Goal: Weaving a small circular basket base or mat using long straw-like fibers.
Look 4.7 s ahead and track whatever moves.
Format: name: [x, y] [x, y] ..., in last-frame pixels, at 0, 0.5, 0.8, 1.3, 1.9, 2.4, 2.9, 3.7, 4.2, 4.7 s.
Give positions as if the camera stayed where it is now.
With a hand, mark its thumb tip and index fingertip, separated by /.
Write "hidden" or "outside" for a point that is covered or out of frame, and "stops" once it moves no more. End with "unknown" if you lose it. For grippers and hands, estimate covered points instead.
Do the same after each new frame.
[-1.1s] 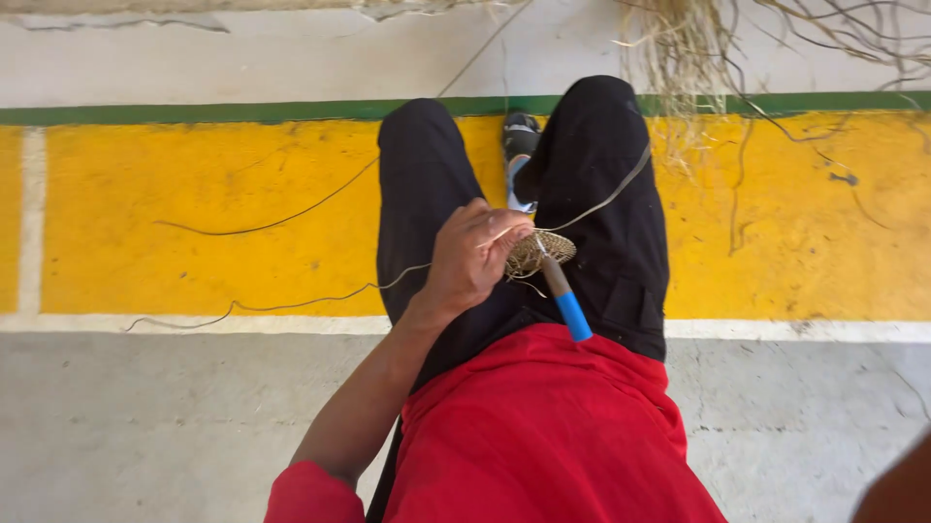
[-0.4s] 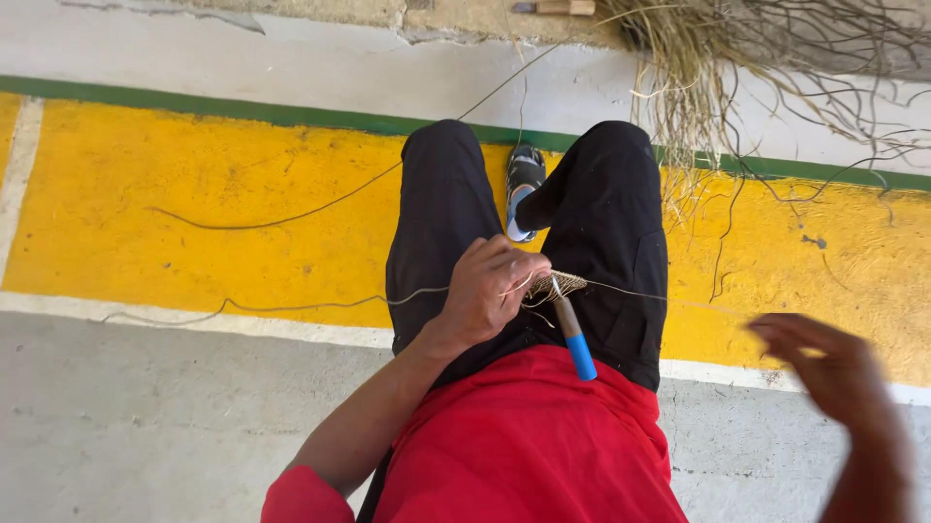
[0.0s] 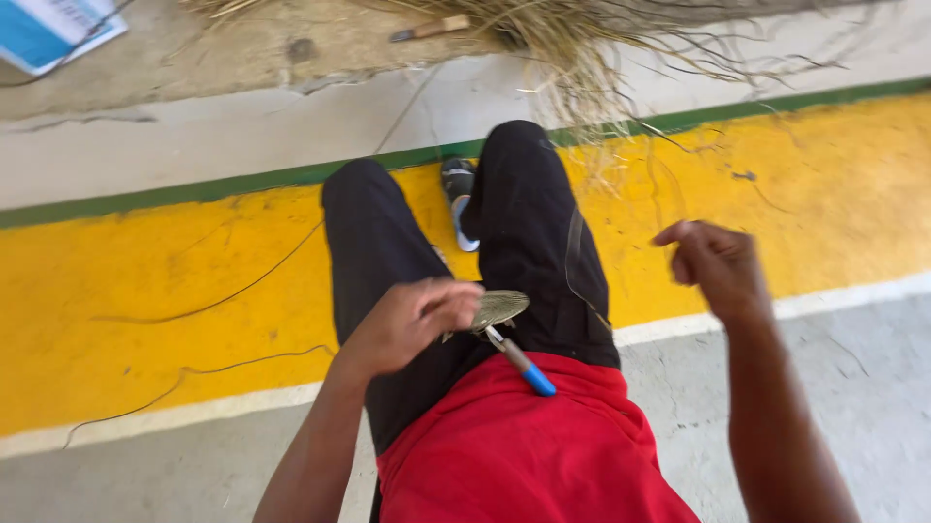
small round woven base: [489, 308] [468, 290] stops
small wooden-handled knife: [432, 28] [432, 28] [432, 28] [434, 35] [452, 153] [542, 228] [502, 281] [515, 291] [518, 288] [564, 252]
long pale straw strand: [579, 276] [457, 234] [377, 182] [407, 200] [468, 220] [504, 262] [526, 254] [524, 289] [532, 293] [522, 295]
left hand: [471, 324]/[475, 292] [399, 188]/[421, 191] [414, 200]/[424, 199] [414, 199]/[422, 199] [476, 231]/[481, 245] [493, 271]/[505, 283] [504, 284]/[511, 292] [505, 301]/[509, 312] [509, 306]/[513, 321] [504, 306]/[511, 322]
right hand: [686, 228]/[666, 244] [516, 279]/[516, 286] [452, 91]/[455, 92] [457, 50]/[456, 43] [471, 216]/[468, 212] [550, 253]/[540, 245] [530, 290]/[516, 263] [544, 309]/[526, 286] [550, 307]/[532, 286] [595, 263]/[585, 245]

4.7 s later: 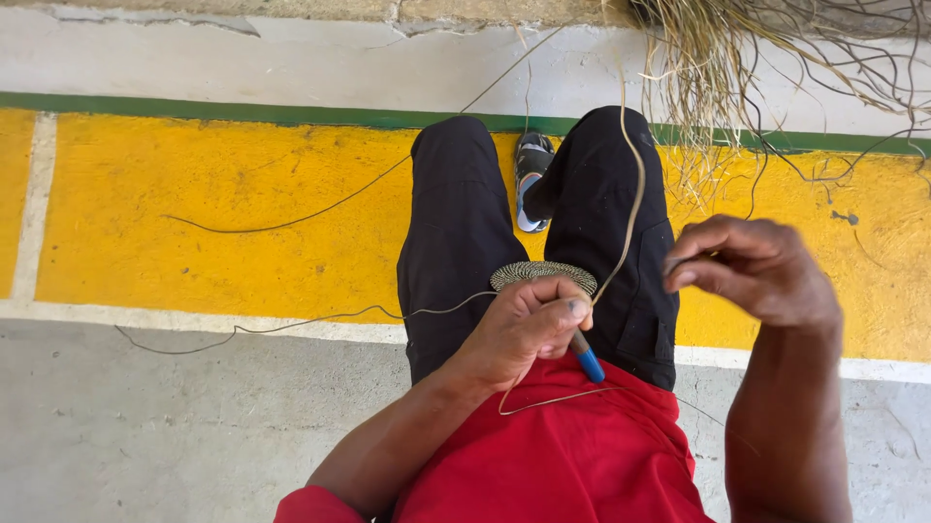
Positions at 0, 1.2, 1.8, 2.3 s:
small wooden-handled knife: [684, 266] [641, 263] [642, 263] [580, 306]
long pale straw strand: [598, 296] [600, 284] [583, 262] [514, 169]
left hand: [577, 305]/[580, 323] [581, 294]/[583, 311] [570, 269]/[577, 281] [523, 195]/[538, 189]
right hand: [681, 274]/[673, 253] [652, 268]/[650, 249] [599, 254]/[603, 250] [536, 306]/[530, 287]

